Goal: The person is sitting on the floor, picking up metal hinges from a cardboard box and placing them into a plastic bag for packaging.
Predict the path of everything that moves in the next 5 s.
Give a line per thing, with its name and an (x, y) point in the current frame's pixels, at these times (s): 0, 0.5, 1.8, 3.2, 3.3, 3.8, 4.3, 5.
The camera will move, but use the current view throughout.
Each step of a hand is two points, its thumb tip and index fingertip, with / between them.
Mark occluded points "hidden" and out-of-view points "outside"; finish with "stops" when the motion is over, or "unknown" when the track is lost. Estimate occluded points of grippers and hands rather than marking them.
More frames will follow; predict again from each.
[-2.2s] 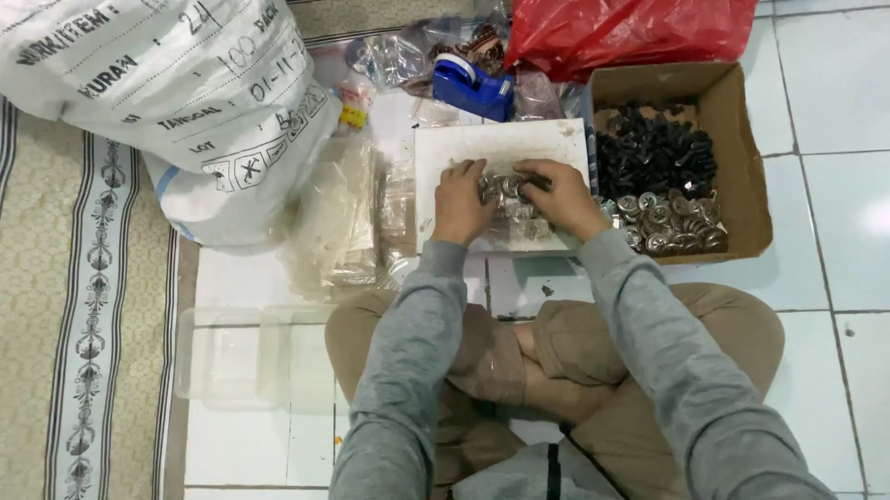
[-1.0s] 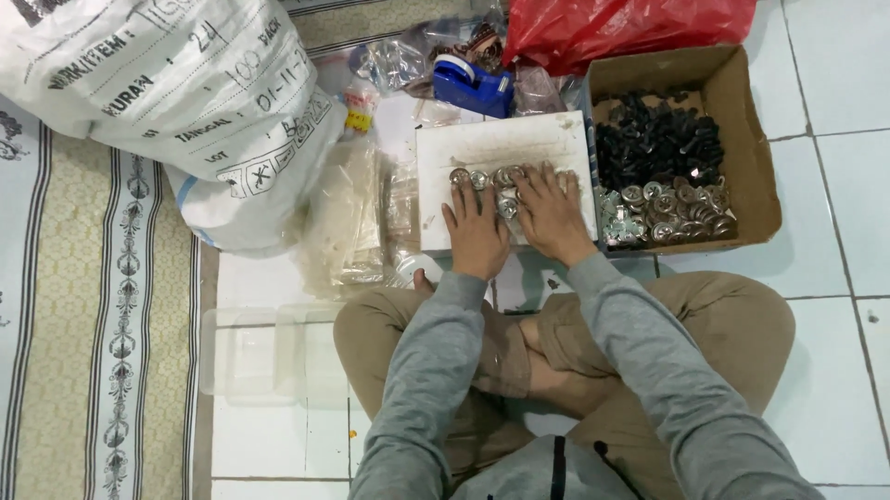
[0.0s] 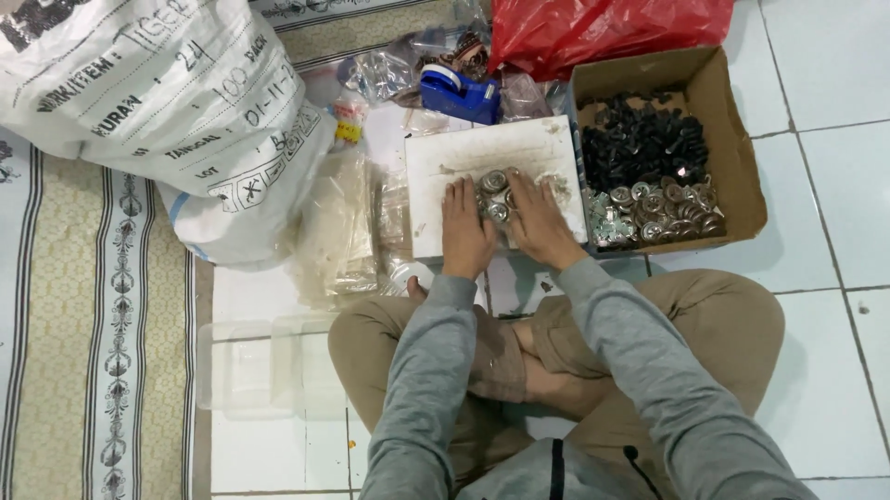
left hand: (486, 223)/(470, 180) (578, 213)/(585, 192) (666, 218)/(665, 224) (489, 196)/(472, 172) (499, 199)/(476, 173) (498, 204)/(477, 174) (497, 204)/(474, 174) (653, 204)/(654, 200)
right hand: (514, 212)/(506, 171) (692, 209)/(691, 188) (698, 219)/(695, 213) (533, 188)/(533, 165) (520, 200)/(518, 166) (511, 204)/(516, 170) (520, 198)/(517, 166) (696, 209)/(700, 190)

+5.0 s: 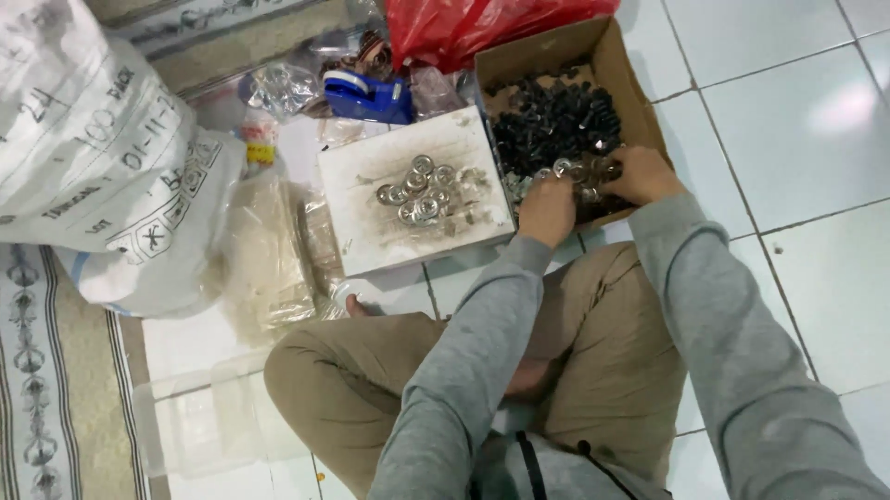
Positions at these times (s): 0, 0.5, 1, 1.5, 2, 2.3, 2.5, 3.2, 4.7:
small clear plastic bag: hidden hidden hidden hidden hidden hidden (253, 270) (329, 224) (412, 226)
left hand: (562, 193)/(563, 189) (580, 176)/(587, 161) (406, 206)/(386, 187) (414, 201)/(390, 181) (326, 223)/(301, 215) (268, 300)/(235, 297) (258, 315)/(251, 310) (291, 260)/(303, 259) (412, 233)/(392, 231)
right hand: (607, 188)/(610, 168) (605, 179)/(598, 166) (479, 194)/(474, 183) (423, 204)/(411, 177) (421, 210)/(423, 171) (418, 209)/(421, 170) (418, 210)/(420, 173) (429, 210)/(418, 163) (418, 233)/(439, 201)

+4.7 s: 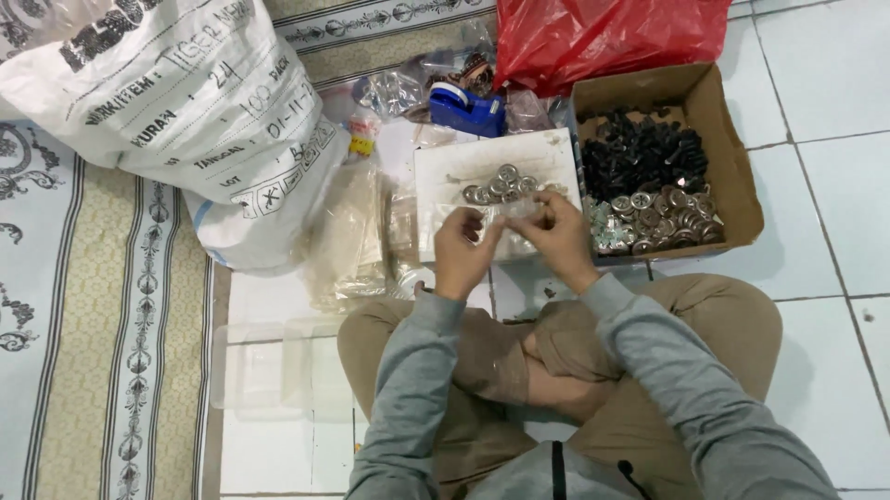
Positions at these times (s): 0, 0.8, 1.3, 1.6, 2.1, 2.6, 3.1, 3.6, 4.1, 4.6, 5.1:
small clear plastic bag: (503, 215) (499, 234) (473, 212) (473, 211) (472, 207) (490, 242) (487, 221) (457, 212) (454, 186) (443, 172) (448, 171)
left hand: (504, 221)/(483, 218) (505, 239)/(504, 229) (507, 246)/(502, 236) (501, 245)/(499, 239) (483, 252)/(480, 240) (469, 228)/(467, 219) (489, 251)/(488, 232) (470, 242)/(469, 240) (455, 213)/(460, 199) (459, 211)/(456, 193) (460, 205)/(461, 194)
right hand: (508, 223)/(531, 198) (508, 251)/(502, 220) (512, 235)/(508, 228) (507, 248)/(510, 243) (506, 242)/(503, 233) (506, 227)/(496, 219) (513, 245)/(505, 203) (491, 238)/(488, 223) (509, 217)/(507, 172) (508, 209)/(499, 191) (516, 194)/(508, 183)

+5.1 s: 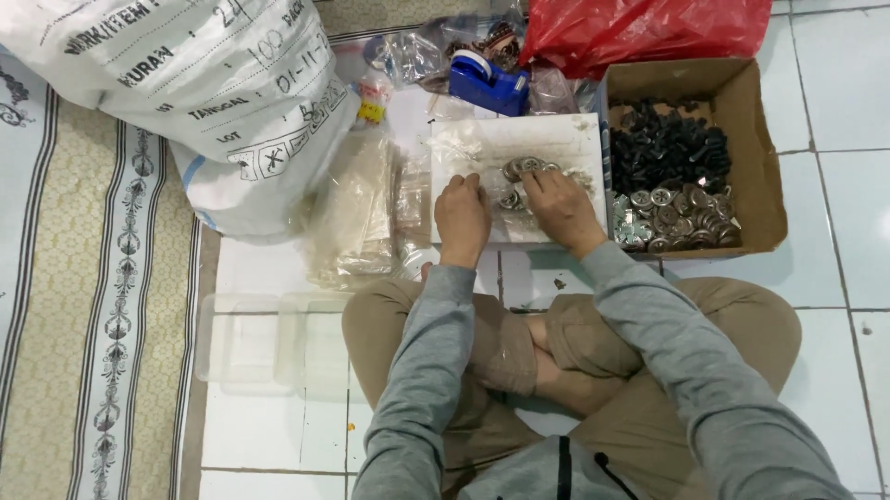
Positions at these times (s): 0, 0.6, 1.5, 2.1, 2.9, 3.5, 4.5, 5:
bunch of round silver metal hinge pieces: (521, 181) (526, 180) (526, 174) (514, 178) (517, 186) (501, 186) (521, 181) (507, 177)
left hand: (476, 193)/(478, 181) (501, 189)/(503, 172) (492, 189)/(486, 168) (470, 169)/(468, 159) (489, 198)/(477, 178) (496, 208)/(488, 173) (471, 202)/(475, 197) (483, 178)/(480, 176)
right hand: (534, 186)/(527, 174) (526, 203)/(529, 189) (503, 187)/(505, 189) (517, 198)/(524, 158) (533, 176)/(538, 166) (510, 177)/(521, 167) (529, 199)/(563, 159) (511, 187)/(516, 176)

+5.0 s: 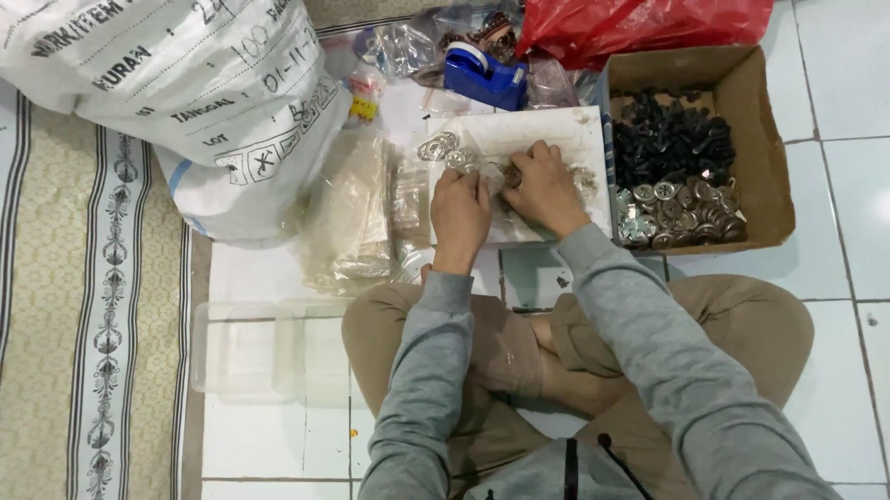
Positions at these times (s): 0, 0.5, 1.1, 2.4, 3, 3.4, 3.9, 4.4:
bunch of round silver metal hinge pieces: (506, 178) (510, 189) (503, 193) (532, 190) (530, 188) (530, 188) (528, 189) (455, 162)
left hand: (482, 179)/(479, 178) (491, 200)/(482, 171) (486, 194)/(489, 179) (493, 188)/(494, 179) (495, 201)/(487, 186) (494, 203)/(484, 188) (493, 204)/(484, 188) (494, 193)/(489, 184)
right hand: (510, 188)/(515, 176) (526, 169)/(527, 165) (507, 190)/(506, 187) (536, 203)/(537, 174) (530, 209)/(538, 172) (532, 208)/(532, 175) (532, 206)/(527, 184) (536, 194)/(542, 184)

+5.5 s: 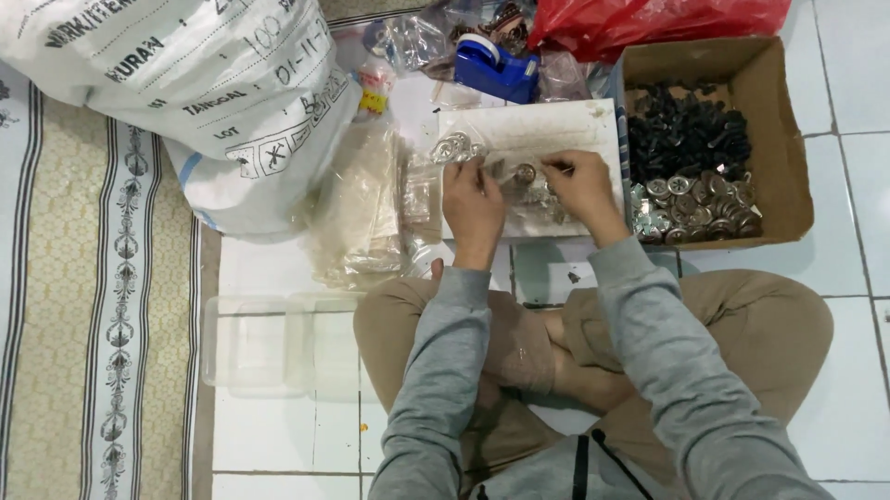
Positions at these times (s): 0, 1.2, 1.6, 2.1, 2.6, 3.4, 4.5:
bunch of round silver metal hinge pieces: (456, 149) (450, 153) (449, 152) (451, 164) (481, 158) (474, 144) (486, 147)
small clear plastic bag: (464, 154) (460, 159) (459, 157) (469, 166) (485, 150) (489, 160) (495, 166)
left hand: (483, 178)/(484, 160) (486, 184)/(490, 175) (493, 183)/(493, 176) (512, 195)/(518, 179) (474, 158)/(470, 128) (499, 211)/(494, 202) (500, 225)/(503, 181)
right hand: (548, 171)/(545, 162) (548, 198)/(552, 176) (520, 200)/(534, 186) (522, 186)/(520, 151) (507, 152)/(499, 141) (531, 199)/(534, 198) (538, 208)/(526, 207)

